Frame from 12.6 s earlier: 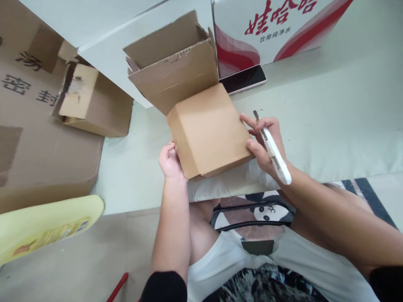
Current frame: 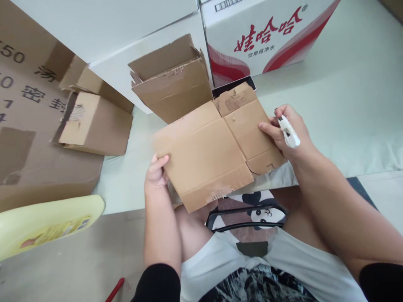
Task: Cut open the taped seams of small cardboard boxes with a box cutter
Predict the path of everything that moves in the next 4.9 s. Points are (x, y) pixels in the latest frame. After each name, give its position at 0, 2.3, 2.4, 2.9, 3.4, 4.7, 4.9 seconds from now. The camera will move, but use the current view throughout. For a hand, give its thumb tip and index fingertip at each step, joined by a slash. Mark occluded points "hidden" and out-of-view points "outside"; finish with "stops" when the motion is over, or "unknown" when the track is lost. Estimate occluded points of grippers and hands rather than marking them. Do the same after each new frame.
white box cutter: (288, 132) (400, 52) (344, 80) (246, 94) (175, 126) (230, 204) (323, 221)
small plain cardboard box: (217, 147) (347, 41) stops
small cardboard box with clear tape: (96, 124) (96, 124) (96, 124) (96, 124) (96, 124) (195, 157) (250, 152)
left hand: (171, 153)/(169, 145) (168, 146)/(164, 161) (170, 145)/(166, 161) (169, 146)/(165, 162) (147, 150)/(145, 171) unknown
right hand: (255, 127)/(275, 120) (340, 55)/(346, 55) (312, 73)/(318, 71) (246, 99)/(250, 90) (158, 120)/(156, 110) (206, 177)/(223, 180) (285, 190)/(330, 203)

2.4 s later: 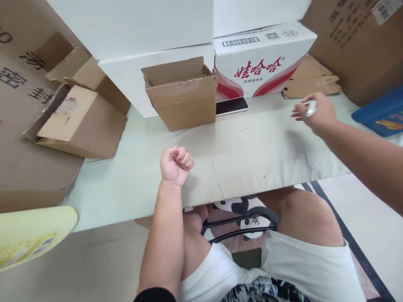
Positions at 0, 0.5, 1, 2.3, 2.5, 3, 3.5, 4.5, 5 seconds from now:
white box cutter: (310, 108) (242, 111) (190, 127) (252, 191) (322, 200) (315, 183) (318, 190) (338, 139) (350, 149)
small cardboard box with clear tape: (80, 122) (80, 122) (80, 122) (202, 160) (255, 156) (251, 148) (255, 152) (257, 138) (261, 137)
left hand: (175, 147)/(173, 162) (175, 148)/(172, 163) (154, 150)/(151, 170) unknown
right hand: (290, 101)/(293, 101) (241, 115)/(246, 108) (172, 121)/(173, 112) (226, 170)/(248, 169) (291, 179)/(326, 185) (292, 162)/(308, 164) (298, 169)/(310, 170) (297, 135)/(309, 125) (309, 141)/(321, 132)

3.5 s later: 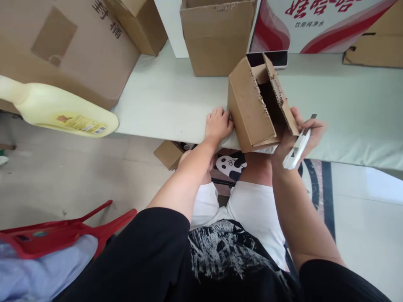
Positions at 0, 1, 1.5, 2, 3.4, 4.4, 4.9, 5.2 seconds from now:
white box cutter: (298, 147) (345, 93) (353, 109) (332, 107) outside (400, 96) (376, 97) (372, 98)
small cardboard box with clear tape: (259, 105) (270, 87) (278, 85) (272, 86) (300, 99) (282, 114) (293, 109) (291, 109)
right hand: (288, 121)/(303, 129) (306, 85)/(323, 72) (315, 94)/(336, 88) (294, 96)/(312, 85) (402, 64)/(386, 74) unknown

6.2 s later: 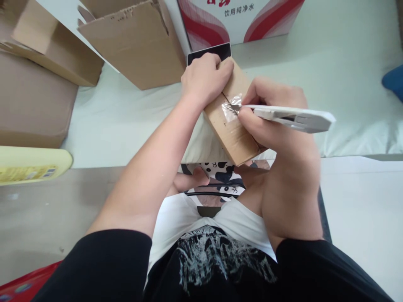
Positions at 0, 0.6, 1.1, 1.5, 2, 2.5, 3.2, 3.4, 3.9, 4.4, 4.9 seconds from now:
white box cutter: (286, 116) (342, 88) (294, 110) (280, 116) (291, 112) (292, 112) (289, 112) (288, 112) (285, 111) stops
left hand: (229, 60)/(219, 81) (228, 61)/(220, 81) (216, 59)/(220, 73) (214, 63)/(211, 70) (211, 68)/(210, 74) (210, 67)/(209, 74) (212, 64)/(209, 74) (212, 63)/(209, 73) (212, 61)/(207, 74) (214, 57)/(206, 73) (207, 61)/(204, 73)
right hand: (242, 115)/(250, 111) (253, 108)/(275, 117) (258, 88)/(275, 69) (250, 92)/(256, 74) (257, 86)/(258, 78) (255, 88)/(253, 82) (250, 92)/(249, 85) (249, 88)/(249, 86) stops

